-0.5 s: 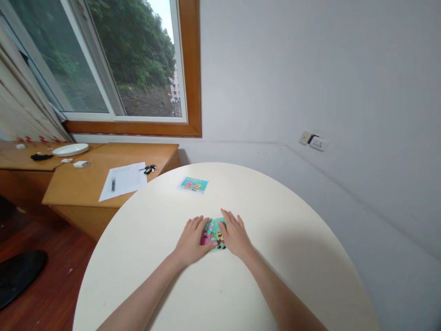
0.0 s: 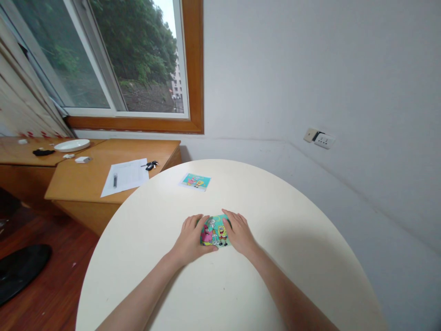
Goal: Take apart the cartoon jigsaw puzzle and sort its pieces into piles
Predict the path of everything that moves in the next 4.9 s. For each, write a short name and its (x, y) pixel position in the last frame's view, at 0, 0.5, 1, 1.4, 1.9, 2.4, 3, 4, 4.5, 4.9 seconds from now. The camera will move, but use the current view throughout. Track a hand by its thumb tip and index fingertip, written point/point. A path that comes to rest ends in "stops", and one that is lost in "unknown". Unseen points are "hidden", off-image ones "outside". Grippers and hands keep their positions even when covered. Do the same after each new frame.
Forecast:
SpongeBob jigsaw puzzle: (216, 231) (214, 231) (213, 232) (214, 232) (213, 231) (213, 231) (214, 230) (214, 235) (217, 238) (217, 241)
left hand: (216, 250)/(210, 218) (211, 253)/(207, 216) (210, 251)/(209, 218) (210, 251)/(209, 219) (211, 252)/(209, 220) (211, 252)/(208, 217) (205, 230)/(201, 212) (196, 224)/(197, 220) (200, 223)/(195, 215) (201, 223)/(195, 216)
right hand: (225, 219)/(220, 211) (218, 253)/(218, 212) (218, 252)/(217, 215) (217, 252)/(219, 215) (217, 253)/(218, 214) (218, 252)/(218, 212) (218, 253)/(219, 213) (226, 227)/(232, 200) (228, 222)/(227, 213) (222, 233)/(221, 221)

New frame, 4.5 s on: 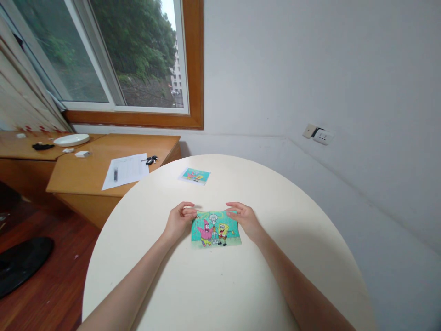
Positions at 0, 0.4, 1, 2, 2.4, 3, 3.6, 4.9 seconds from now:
SpongeBob jigsaw puzzle: (216, 229) (216, 232) (216, 232) (221, 224) (223, 221) (225, 218) (226, 216) (226, 215)
small teal jigsaw piece: hidden hidden hidden hidden hidden (193, 212) (202, 218) (206, 221)
left hand: (199, 214)/(194, 207) (200, 214)/(195, 208) (199, 211)/(194, 209) (190, 226)/(196, 214) (197, 216)/(196, 215) (192, 205)/(191, 204) (203, 214)/(202, 213) (209, 221)/(202, 220)
right hand: (227, 213)/(226, 206) (220, 223)/(219, 213) (221, 219)/(219, 214) (226, 211)/(228, 203) (229, 208)/(232, 200) (238, 206)/(242, 192) (208, 226)/(208, 226) (212, 222)/(211, 227)

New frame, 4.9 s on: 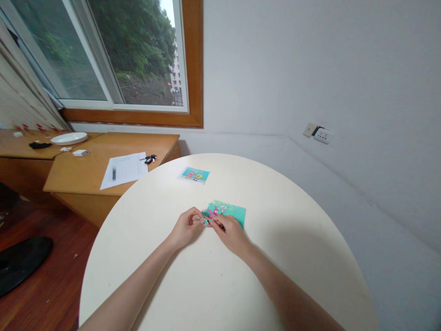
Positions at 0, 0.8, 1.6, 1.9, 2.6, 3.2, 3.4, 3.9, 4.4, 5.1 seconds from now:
SpongeBob jigsaw puzzle: (226, 214) (226, 215) (222, 215) (223, 220) (217, 221) (214, 228) (214, 228) (217, 233) (218, 240) (220, 248)
small teal jigsaw piece: (205, 221) (207, 220) (202, 239) (202, 239) (202, 239) hidden hidden hidden hidden hidden
left hand: (208, 221)/(202, 220) (208, 218)/(205, 219) (198, 216)/(202, 214) (210, 232)/(211, 215) (204, 216)/(199, 204) (205, 213)/(197, 201) (202, 211)/(196, 201) (205, 215)/(202, 223) unknown
right hand: (212, 221)/(210, 226) (212, 223)/(208, 222) (223, 215)/(230, 201) (228, 212)/(233, 200) (226, 207)/(224, 208) (222, 210)/(221, 219) (222, 211)/(224, 222) (223, 211)/(227, 223) (218, 214)/(222, 222) (214, 219)/(214, 222)

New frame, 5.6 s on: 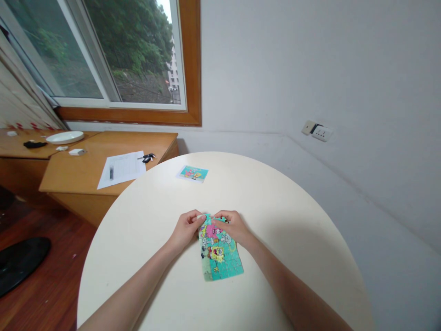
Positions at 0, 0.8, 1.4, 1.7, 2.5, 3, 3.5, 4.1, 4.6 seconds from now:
left hand: (208, 217)/(205, 224) (209, 218)/(210, 222) (207, 216)/(206, 210) (207, 216)/(205, 212) (206, 213)/(204, 217) (210, 219)/(208, 222) (210, 216)/(206, 222) (209, 220)/(202, 228) (207, 217)/(199, 227)
right hand: (211, 221)/(211, 223) (210, 219)/(211, 222) (208, 223)/(206, 215) (210, 222)/(208, 221) (212, 217)/(207, 213) (209, 220)/(207, 224) (209, 220)/(208, 225) (211, 219)/(209, 224) (213, 217)/(207, 208)

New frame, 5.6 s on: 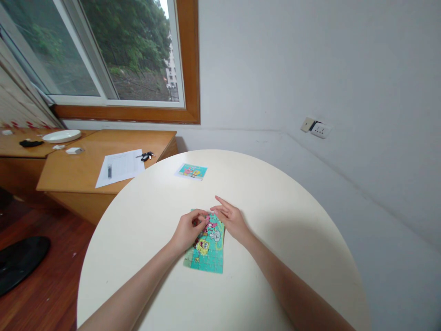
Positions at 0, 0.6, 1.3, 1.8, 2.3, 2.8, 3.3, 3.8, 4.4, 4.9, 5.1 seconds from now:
right hand: (213, 212)/(213, 197) (209, 218)/(210, 220) (207, 221)/(206, 212) (208, 219)/(207, 211) (209, 219)/(208, 212) (209, 219)/(207, 210) (208, 220)/(209, 215) (207, 220)/(211, 218) (209, 217)/(211, 217) (208, 222)/(206, 215) (209, 220)/(207, 214)

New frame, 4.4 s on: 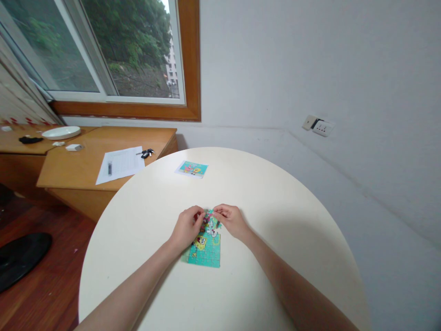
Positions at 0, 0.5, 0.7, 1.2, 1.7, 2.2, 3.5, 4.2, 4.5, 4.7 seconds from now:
SpongeBob jigsaw puzzle: (205, 243) (205, 243) (205, 243) (205, 243) (205, 243) (205, 243) (204, 244) (210, 229) stops
small multicolored jigsaw piece: hidden hidden hidden hidden hidden hidden hidden (217, 199) (210, 205) (206, 212)
left hand: (204, 213)/(206, 217) (208, 216)/(208, 220) (207, 215)/(206, 221) (208, 213)/(205, 219) (206, 214)/(205, 221) (207, 216)/(207, 219) (201, 215)/(197, 223) (197, 204)/(197, 206) (203, 210)/(202, 205) (208, 213)/(207, 214)
right hand: (210, 214)/(212, 214) (209, 219)/(207, 213) (210, 218)/(208, 211) (212, 214)/(212, 204) (210, 218)/(210, 212) (210, 216)/(211, 213) (202, 243)/(204, 222) (216, 205)/(218, 207) (212, 211)/(213, 210) (208, 216)/(207, 213)

